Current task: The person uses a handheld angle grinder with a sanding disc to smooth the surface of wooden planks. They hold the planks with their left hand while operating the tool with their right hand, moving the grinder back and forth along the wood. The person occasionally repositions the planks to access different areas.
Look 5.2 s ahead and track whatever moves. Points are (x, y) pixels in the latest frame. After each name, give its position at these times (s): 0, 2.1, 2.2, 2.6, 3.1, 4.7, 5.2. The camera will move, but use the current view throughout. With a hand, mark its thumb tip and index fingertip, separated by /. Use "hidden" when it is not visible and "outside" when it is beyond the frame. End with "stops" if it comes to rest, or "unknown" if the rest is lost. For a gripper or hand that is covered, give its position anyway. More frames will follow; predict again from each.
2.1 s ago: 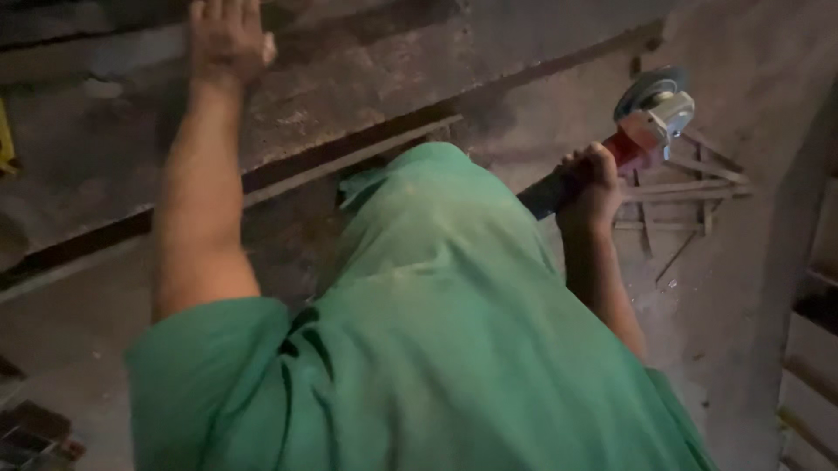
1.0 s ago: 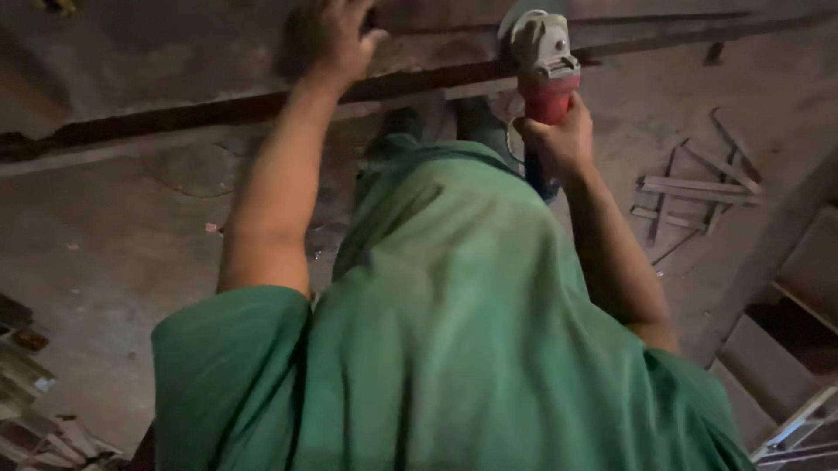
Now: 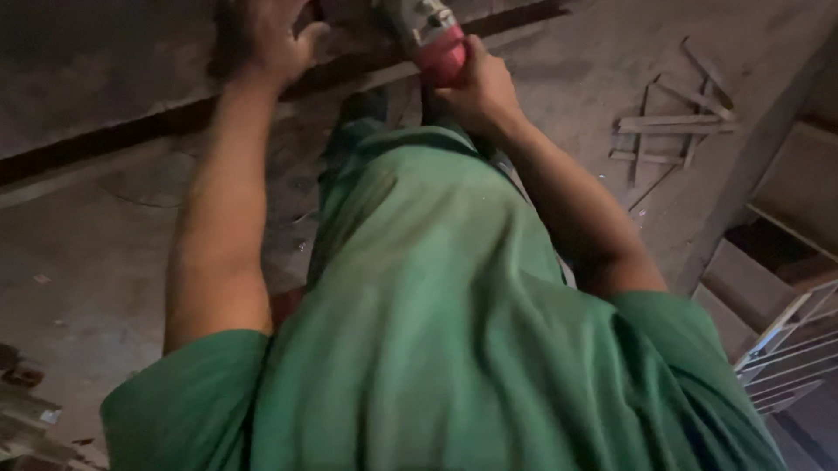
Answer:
red and silver angle grinder: (440, 55) (462, 46) (490, 43) (630, 28) (540, 34) (556, 56) (468, 47)
narrow wooden plank: hidden hidden hidden outside (471, 1) outside outside
right hand: (436, 87)/(460, 45) (464, 83)/(485, 37) (486, 77)/(507, 32) (606, 45)/(629, 25) (533, 66)/(555, 17) (534, 92)/(553, 61) (462, 83)/(479, 35)

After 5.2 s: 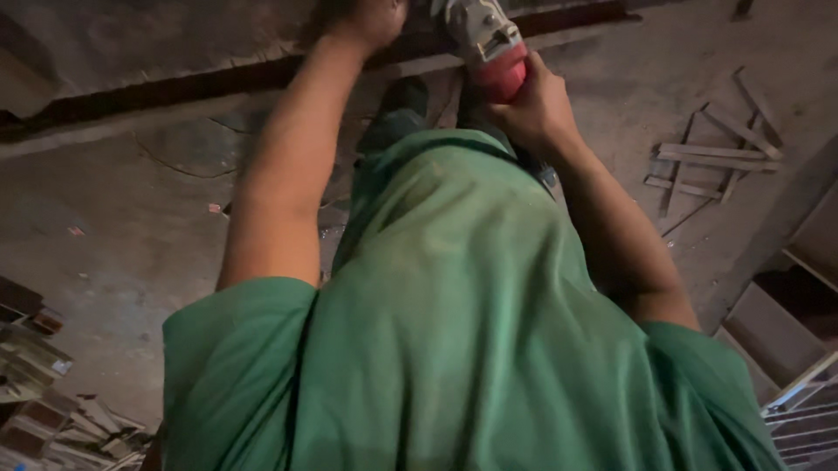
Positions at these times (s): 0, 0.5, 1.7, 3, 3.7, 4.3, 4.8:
red and silver angle grinder: (499, 71) (525, 72) (734, 122) (500, 48) (627, 59) (720, 104) (730, 114)
narrow wooden plank: outside outside (523, 8) hidden outside outside outside
right hand: (487, 105)/(511, 60) (511, 104)/(538, 68) (766, 73)/(773, 78) (495, 86)/(517, 43) (602, 76)/(628, 54) (738, 60)/(751, 54) (716, 100)/(703, 101)

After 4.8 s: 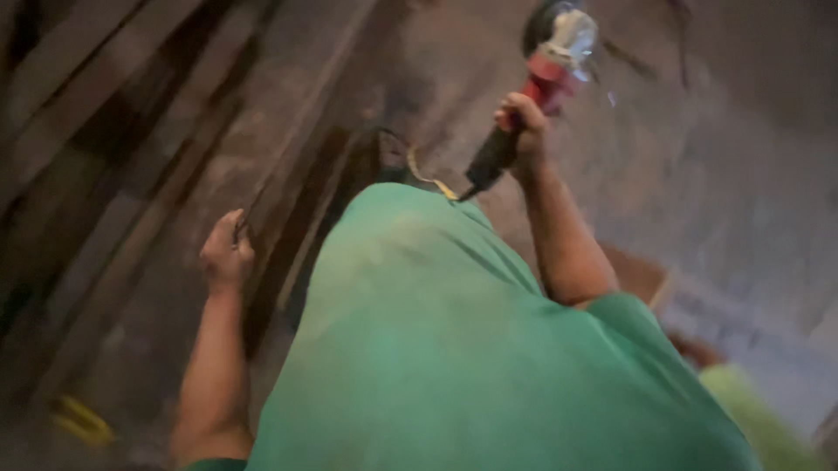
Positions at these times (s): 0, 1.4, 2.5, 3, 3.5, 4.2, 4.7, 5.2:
red and silver angle grinder: (540, 89) (510, 82) (301, 173) (270, 185) (316, 155) (424, 62) (465, 60) (281, 202)
narrow wooden plank: hidden (160, 159) hidden hidden hidden (317, 159) (301, 164) (302, 165)
left hand: (246, 220)/(243, 205) (169, 173)/(158, 164) unknown
right hand: (517, 94)/(513, 100) (489, 92)/(483, 97) (312, 195)/(304, 158) (285, 209)/(277, 171) (323, 179)/(325, 140) (413, 81)/(424, 54) (430, 46)/(441, 37) (299, 223)/(294, 183)

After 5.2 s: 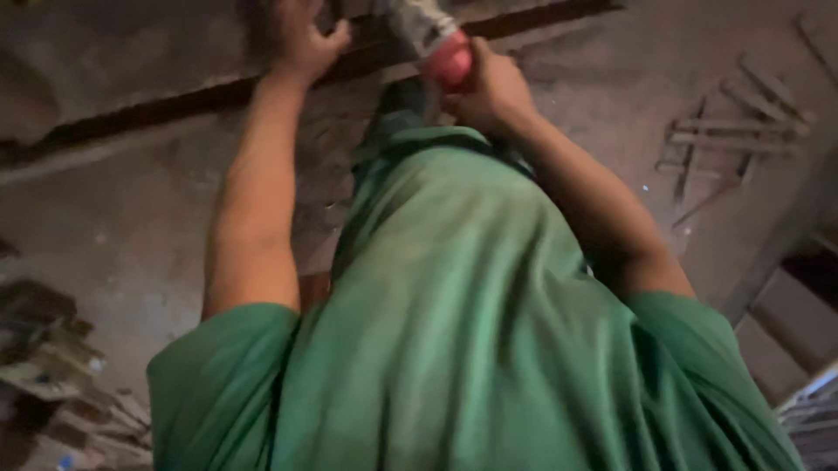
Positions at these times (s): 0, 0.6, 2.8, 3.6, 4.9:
red and silver angle grinder: (444, 59) (596, 58) (431, 46) (633, 41) (509, 50)
narrow wooden plank: (460, 21) (464, 25) hidden outside outside
left hand: (342, 28)/outside (319, 45)/(324, 18) unknown
right hand: (447, 98)/(470, 49) (576, 81)/(608, 52) (433, 88)/(454, 35) (608, 62)/(638, 38) (508, 87)/(531, 38)

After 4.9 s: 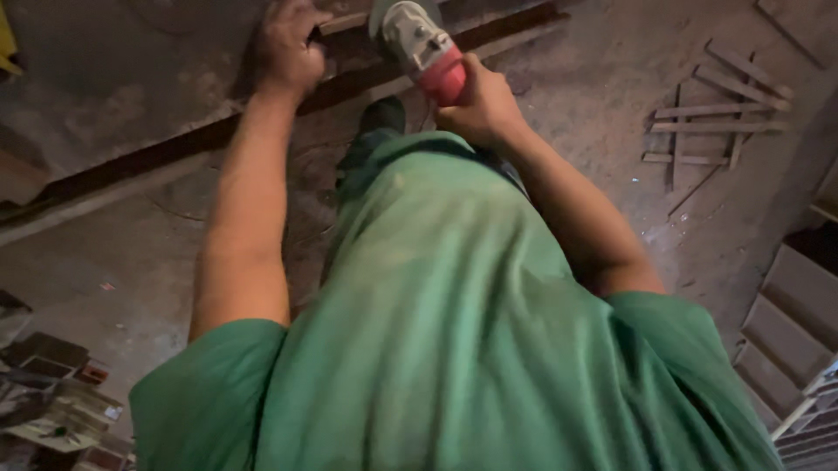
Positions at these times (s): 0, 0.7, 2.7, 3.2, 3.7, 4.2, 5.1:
red and silver angle grinder: (440, 76) (658, 22) (481, 49) (590, 40) (661, 67) (546, 24) (713, 35)
narrow wooden plank: (360, 20) (428, 0) (367, 3) outside outside outside outside
left hand: (304, 38)/(324, 18) (317, 41)/(320, 22) (307, 22)/(323, 5) (260, 54)/(277, 33) (241, 54)/(256, 30) (226, 41)/(241, 16) outside
right hand: (443, 111)/(461, 62) (630, 29)/(644, 17) (467, 83)/(489, 41) (568, 63)/(595, 38) (659, 26)/(667, 30) (536, 62)/(565, 26) (691, 20)/(677, 26)

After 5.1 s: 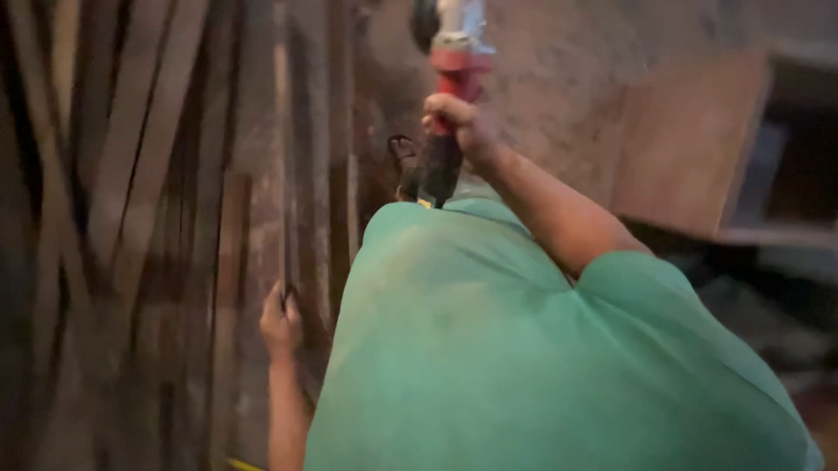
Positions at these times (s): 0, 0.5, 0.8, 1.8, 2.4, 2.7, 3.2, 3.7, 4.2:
red and silver angle grinder: (453, 85) (455, 130) (443, 130) (471, 130) (479, 116) (432, 112) (447, 74) (469, 80) (454, 80)
narrow wooden plank: (283, 131) (286, 10) outside hidden hidden hidden hidden hidden hidden
left hand: (289, 295)/(280, 280) (279, 151)/(273, 137) (288, 51)/(265, 17) (345, 238)/(343, 220) (373, 235)/(372, 217) (345, 236)/(339, 221) (286, 211)/(275, 201) (123, 199)/(64, 199) (146, 224)/(111, 224)
right hand: (432, 104)/(436, 110) (435, 146)/(432, 140) (422, 149)/(423, 141) (447, 150)/(457, 139) (455, 139)/(462, 124) (413, 135)/(419, 126) (428, 87)/(428, 97) (453, 89)/(456, 94) (435, 92)/(438, 93)

